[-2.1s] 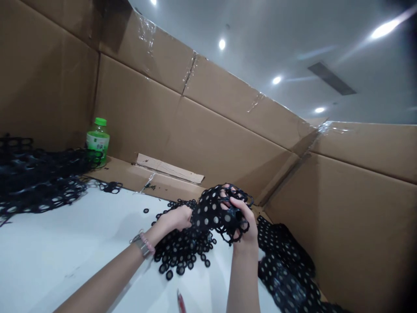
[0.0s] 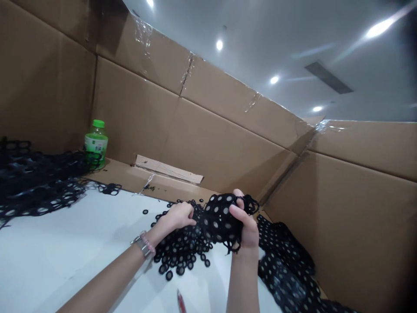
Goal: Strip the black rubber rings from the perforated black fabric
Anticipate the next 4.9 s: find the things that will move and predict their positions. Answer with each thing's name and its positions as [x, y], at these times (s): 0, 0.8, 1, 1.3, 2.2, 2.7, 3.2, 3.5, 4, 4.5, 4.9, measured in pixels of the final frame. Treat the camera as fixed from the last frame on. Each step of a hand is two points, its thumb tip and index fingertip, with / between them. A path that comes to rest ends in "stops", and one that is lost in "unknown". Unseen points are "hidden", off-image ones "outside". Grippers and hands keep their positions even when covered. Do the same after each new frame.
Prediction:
crumpled black perforated rubber sheet: [225, 218] [217, 210] [214, 216] [219, 211] [215, 210] [226, 205] [218, 198] [221, 204] [238, 202] [227, 201] [252, 213]
black rubber ring: hidden hidden [217, 195] [186, 173] hidden hidden hidden hidden hidden hidden hidden
left hand: [196, 220]/[193, 220] [213, 193]/[211, 191] [214, 195]/[215, 198] [188, 170]/[189, 177] [214, 197]/[204, 211] [190, 210]/[184, 217] [215, 203]/[200, 212] [211, 204]/[201, 214] [191, 225]/[184, 228] [221, 214]/[210, 224] [193, 216]/[183, 221]
right hand: [233, 206]/[242, 209] [219, 199]/[222, 195] [215, 198]/[216, 199] [225, 197]/[226, 193] [215, 195]/[216, 195] [225, 189]/[227, 189] [216, 189]/[218, 191] [223, 188]/[225, 189] [247, 188]/[248, 190] [227, 188]/[231, 188] [265, 195]/[263, 195]

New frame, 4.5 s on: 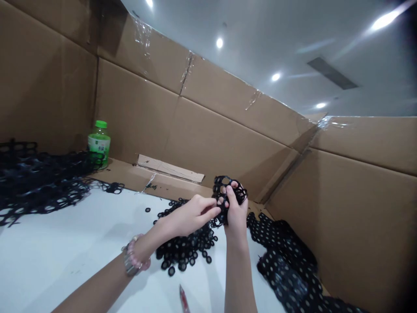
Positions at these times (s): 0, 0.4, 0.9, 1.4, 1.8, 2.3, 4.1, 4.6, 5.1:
crumpled black perforated rubber sheet: [227, 198] [252, 209] [226, 215] [217, 208] [235, 204] [222, 209] [233, 204] [230, 206] [225, 198]
left hand: [221, 210]/[210, 220] [194, 213]/[184, 218] [211, 190]/[213, 196] [211, 190]/[202, 196] [194, 182]/[190, 194] [204, 187]/[196, 200] [198, 178]/[193, 192] [201, 223]/[193, 226] [215, 202]/[219, 200]
right hand: [227, 185]/[231, 185] [265, 191]/[263, 192] [229, 197]/[234, 200] [213, 196]/[215, 195] [240, 189]/[238, 190] [222, 192]/[225, 190] [247, 197]/[246, 190] [235, 191]/[234, 192] [225, 193]/[229, 189]

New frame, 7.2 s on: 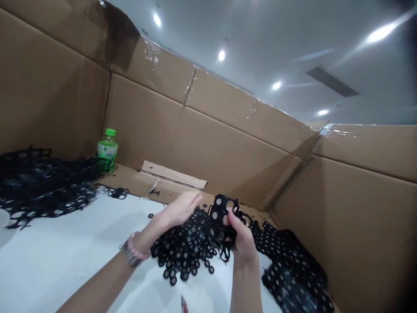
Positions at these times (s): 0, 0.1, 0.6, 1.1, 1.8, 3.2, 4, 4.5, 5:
crumpled black perforated rubber sheet: [224, 223] [222, 223] [217, 221] [217, 221] [226, 212] [236, 214] [225, 209] [251, 208] [224, 202]
left hand: [202, 192]/[205, 200] [203, 188]/[208, 201] [213, 198]/[210, 206] [213, 198]/[215, 205] [188, 223]/[188, 220] [207, 199]/[208, 209] [212, 197]/[210, 207] [194, 205]/[187, 212] [202, 200]/[199, 212]
right hand: [228, 213]/[224, 228] [224, 214]/[221, 227] [219, 211]/[218, 209] [216, 209]/[214, 213] [224, 201]/[226, 200] [230, 209]/[233, 203] [220, 203]/[225, 200] [252, 197]/[254, 206] [223, 194]/[223, 198]

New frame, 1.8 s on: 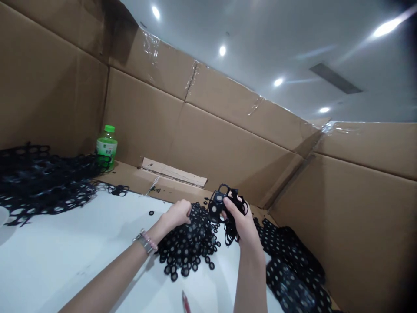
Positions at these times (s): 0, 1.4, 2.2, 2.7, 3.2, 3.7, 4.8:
crumpled black perforated rubber sheet: [227, 210] [237, 211] [226, 206] [252, 205] [225, 199] [221, 200] [296, 212]
left hand: [188, 220]/[188, 217] [208, 196]/[208, 206] [213, 195]/[211, 204] [195, 202]/[188, 209] [203, 198]/[200, 209] [208, 188]/[207, 197] [196, 216]/[195, 215]
right hand: [225, 198]/[227, 197] [231, 207]/[234, 200] [221, 200]/[226, 197] [254, 195]/[255, 203] [224, 192]/[224, 195] [216, 198]/[215, 197] [294, 207]/[295, 207]

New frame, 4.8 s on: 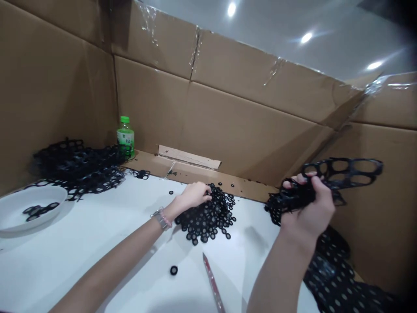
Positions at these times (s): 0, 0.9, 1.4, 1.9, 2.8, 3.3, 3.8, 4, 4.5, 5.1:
crumpled black perforated rubber sheet: [316, 183] [32, 159] hidden hidden hidden hidden hidden hidden hidden hidden
flat black rubber sheet with rings: [329, 278] [329, 278] [329, 278] outside [243, 308] outside outside outside [192, 308] [185, 293]
pink pen-shaped pointed tool: [214, 285] [214, 285] [214, 285] [214, 285] [214, 285] [214, 285] [221, 286] outside [257, 264] [200, 234]
black rubber ring: [174, 270] [169, 280] hidden hidden hidden hidden hidden hidden hidden hidden
left hand: [211, 194]/[209, 193] [158, 302]/[175, 282] [185, 251]/[188, 261] [199, 233]/[206, 231] [180, 238]/[196, 249] [104, 286]/[116, 252] [130, 274]/[131, 274] [129, 264]/[124, 270] [149, 262]/[135, 271] [149, 259]/[144, 265]
right hand: [315, 179]/[316, 179] [113, 113]/[137, 110] [384, 243]/[389, 243] [357, 256]/[349, 246] outside outside/[216, 297] [227, 292]/[227, 308] outside [248, 289]/[255, 288] [202, 243]/[203, 230]

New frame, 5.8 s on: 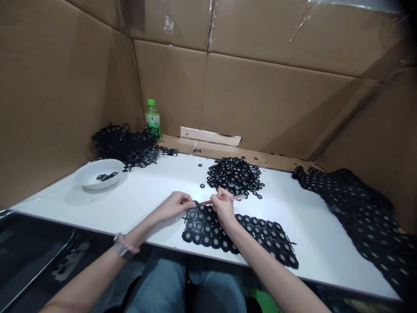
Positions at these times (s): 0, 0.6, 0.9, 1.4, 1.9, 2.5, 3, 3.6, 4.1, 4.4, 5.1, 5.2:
pink pen-shaped pointed tool: [223, 200] [222, 202] [222, 203] [234, 203] [235, 209] [229, 214] [242, 208] [241, 212] [250, 210] [253, 208] [249, 212] [249, 212]
left hand: [197, 204]/[189, 212] [196, 204]/[191, 211] [197, 204]/[191, 210] [207, 206]/[201, 212] [204, 207]/[200, 213] [205, 207]/[202, 213] [210, 207]/[209, 212] [210, 209]/[208, 211] [212, 207]/[208, 212] [216, 208]/[209, 214] [217, 211]/[215, 213] [217, 211]/[215, 212]
right hand: [211, 196]/[220, 201] [210, 198]/[217, 204] [211, 197]/[218, 204] [216, 194]/[220, 199] [213, 205]/[220, 208] [211, 208]/[217, 213] [223, 199]/[228, 202] [220, 210]/[226, 212] [226, 205]/[234, 207] [230, 204]/[238, 206] [227, 210]/[233, 212] [227, 210]/[233, 212]

